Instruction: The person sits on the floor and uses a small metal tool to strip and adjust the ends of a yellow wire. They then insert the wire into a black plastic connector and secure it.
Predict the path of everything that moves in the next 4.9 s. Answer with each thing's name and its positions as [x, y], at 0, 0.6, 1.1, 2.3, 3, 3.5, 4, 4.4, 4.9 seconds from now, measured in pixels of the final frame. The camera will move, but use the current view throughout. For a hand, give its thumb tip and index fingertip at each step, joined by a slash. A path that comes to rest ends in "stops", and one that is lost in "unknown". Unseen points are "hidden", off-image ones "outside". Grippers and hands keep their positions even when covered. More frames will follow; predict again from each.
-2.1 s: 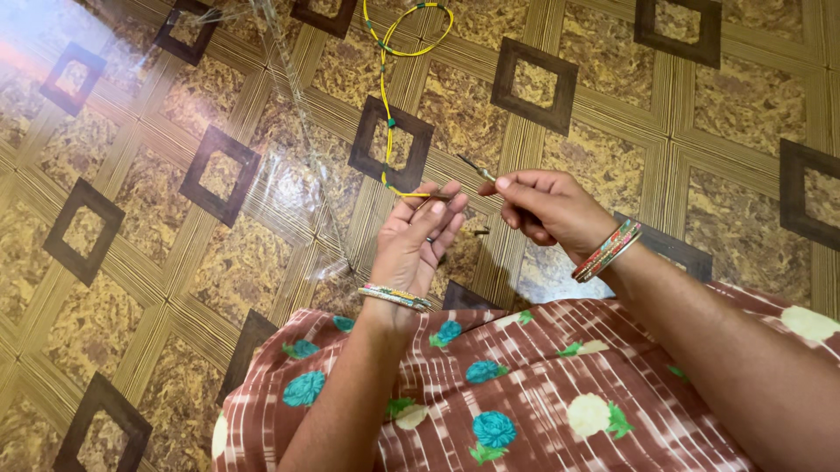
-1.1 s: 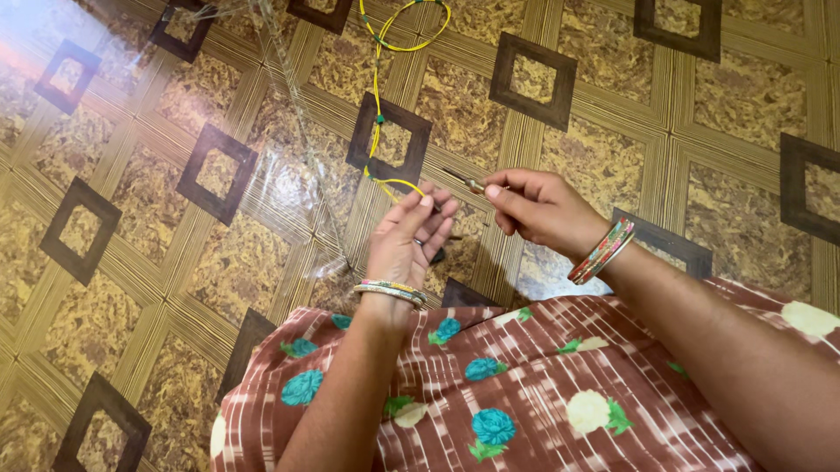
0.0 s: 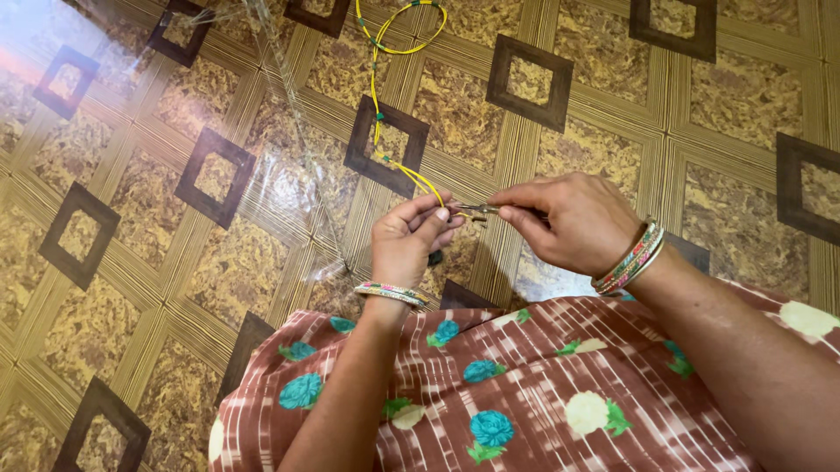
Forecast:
yellow wire with green tape bands: [379, 117] [381, 115] [382, 118] [385, 116] [390, 114] [399, 115] [392, 130] stops
small metal screwdriver-like tool: [497, 208] [498, 211] [498, 212] [500, 212] [501, 215] [501, 225] [507, 209] [504, 218] [501, 219]
right hand: [505, 214]/[494, 205] [504, 215]/[491, 208] [504, 212]/[495, 207] [506, 213]/[504, 209] [495, 226]/[499, 215] [500, 236]/[503, 224] [507, 225]/[502, 203] [500, 231]/[492, 213] [498, 233]/[489, 212]

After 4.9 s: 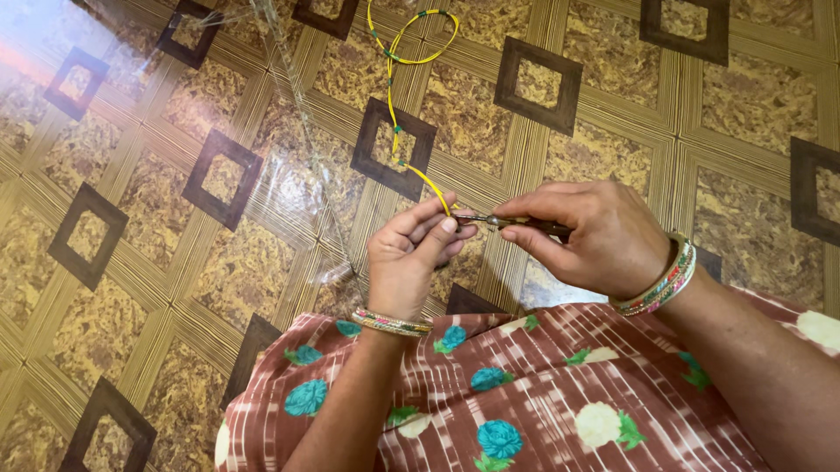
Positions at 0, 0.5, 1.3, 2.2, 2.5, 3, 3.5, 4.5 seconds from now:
left hand: [450, 222]/[450, 196] [452, 228]/[457, 203] [454, 238]/[461, 217] [453, 240]/[461, 219] [453, 238]/[459, 215] [453, 232]/[457, 208] [456, 233]/[458, 209] [455, 241]/[460, 222]
right hand: [506, 235]/[497, 213] [512, 236]/[501, 245] [513, 248]/[506, 232] [510, 247]/[505, 230] [512, 247]/[500, 229] [513, 245]/[504, 228] [510, 243]/[503, 229] [515, 252]/[503, 235]

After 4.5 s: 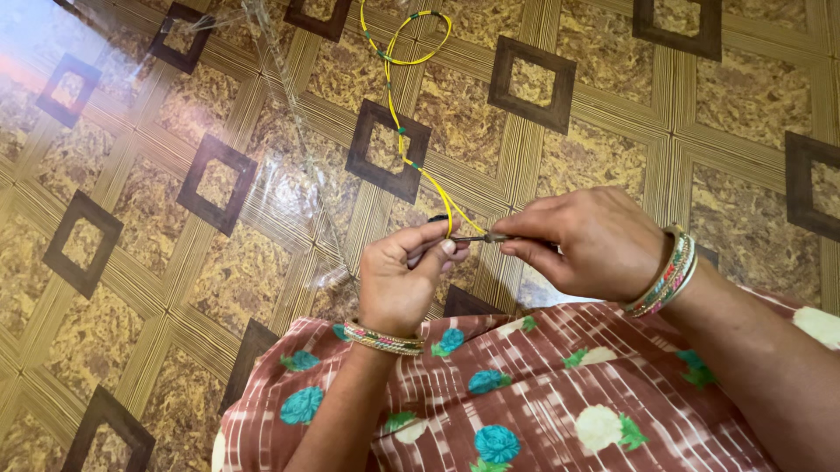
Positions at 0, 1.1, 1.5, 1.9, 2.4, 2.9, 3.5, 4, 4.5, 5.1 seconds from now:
small metal screwdriver-like tool: [503, 237] [514, 223] [490, 208] [479, 212] [473, 212] [472, 212] [478, 195] [486, 192] [488, 209] [492, 216]
left hand: [449, 244]/[453, 225] [453, 239]/[457, 219] [461, 234]/[466, 225] [457, 229]/[460, 222] [461, 227]/[465, 224] [455, 223]/[461, 223] [460, 225]/[456, 216] [437, 218]/[441, 208] [427, 216]/[436, 203] [430, 219]/[444, 207]
right hand: [508, 253]/[496, 237] [514, 236]/[506, 223] [478, 232]/[475, 221] [471, 233]/[475, 232] [476, 226]/[489, 220] [470, 227]/[476, 216] [476, 212]/[481, 229] [480, 206]/[482, 219] [495, 221]/[489, 210] [494, 233]/[487, 212]

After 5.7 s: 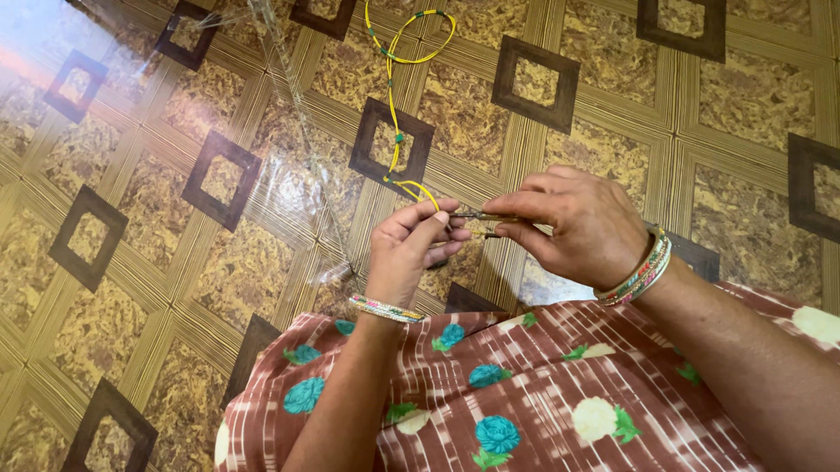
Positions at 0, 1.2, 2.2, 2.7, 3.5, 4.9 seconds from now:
yellow wire with green tape bands: [399, 138] [403, 135] [384, 136] [369, 117] [364, 110] [364, 106]
small metal screwdriver-like tool: [496, 216] [496, 222] [519, 180] [508, 231] [492, 253] [518, 287]
black plastic plug connector half: [436, 262] [436, 262] [436, 262] [436, 262] [435, 255] [462, 237]
left hand: [438, 215]/[453, 204] [445, 222]/[460, 213] [430, 202]/[428, 191] [423, 212]/[423, 203] [425, 239]/[414, 232] [454, 255]/[440, 225]
right hand: [499, 232]/[491, 212] [501, 234]/[494, 218] [499, 191]/[511, 199] [495, 243]/[503, 234] [502, 274]/[504, 256] [481, 223]/[468, 220]

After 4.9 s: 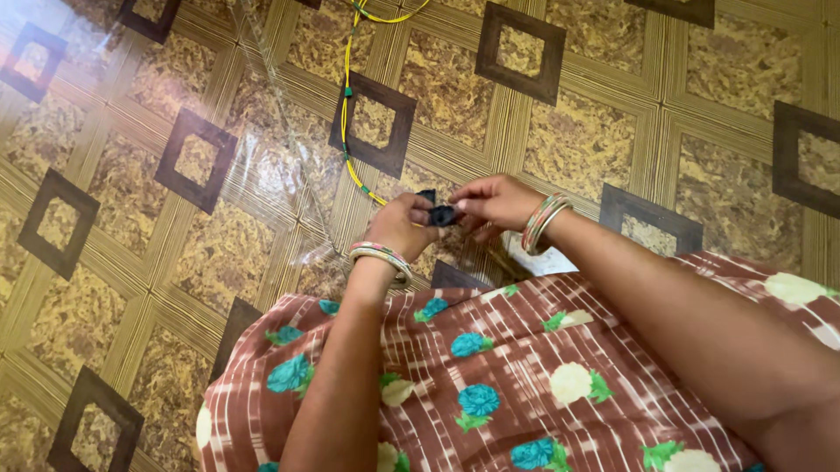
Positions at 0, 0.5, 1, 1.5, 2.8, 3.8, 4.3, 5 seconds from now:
yellow wire with green tape bands: [348, 92] [349, 93] [348, 94] [350, 95] [352, 100] [354, 101] [357, 128] [369, 148]
black plastic plug connector half: [442, 215] [455, 200] [454, 201] [451, 201] [460, 190] [459, 187] [463, 181] [439, 197]
left hand: [437, 235]/[424, 208] [437, 197]/[446, 214] [434, 194]/[442, 213] [435, 207]/[441, 188] [406, 236]/[408, 216] [409, 235]/[413, 232] [403, 200]/[402, 193] [419, 188]/[423, 189]
right hand: [462, 204]/[450, 202] [472, 185]/[467, 197] [471, 185]/[467, 198] [467, 203]/[467, 197] [469, 188]/[470, 184] [467, 186]/[469, 182] [472, 183]/[474, 178] [455, 199]/[453, 191]

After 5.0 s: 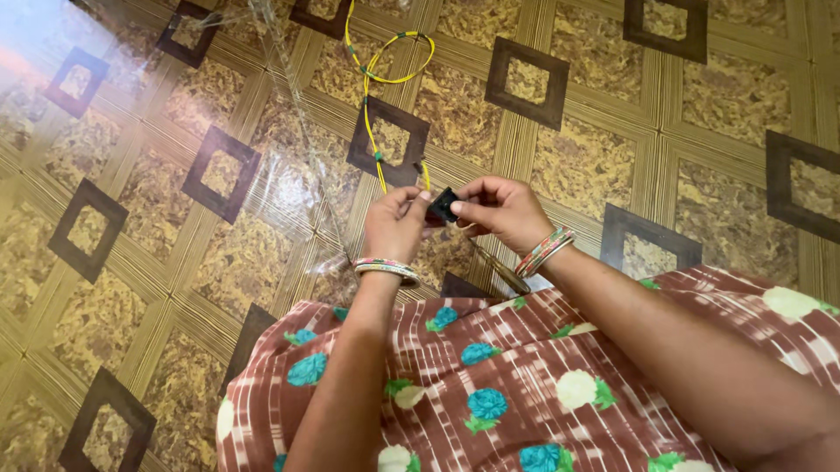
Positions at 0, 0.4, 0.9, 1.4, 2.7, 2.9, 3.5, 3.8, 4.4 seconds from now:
yellow wire with green tape bands: [377, 155] [374, 149] [380, 146] [388, 109] [520, 110] [519, 106] [513, 112] [512, 115] [504, 118]
black plastic plug connector half: [445, 205] [444, 214] [434, 214] [423, 213] [458, 227] [469, 228] [449, 227] [443, 208] [466, 207]
left hand: [425, 196]/[429, 196] [442, 198]/[432, 190] [431, 188]/[432, 190] [420, 189]/[421, 175] [460, 210]/[464, 203] [474, 213]/[478, 207] [455, 202]/[456, 204] [443, 211]/[447, 188] [466, 216]/[460, 198]
right hand: [460, 207]/[459, 200] [458, 202]/[455, 202] [452, 224]/[440, 185] [433, 192]/[429, 169] [499, 221]/[499, 178] [495, 224]/[488, 175] [491, 224]/[489, 215] [495, 201]/[492, 202] [486, 202]/[485, 200]

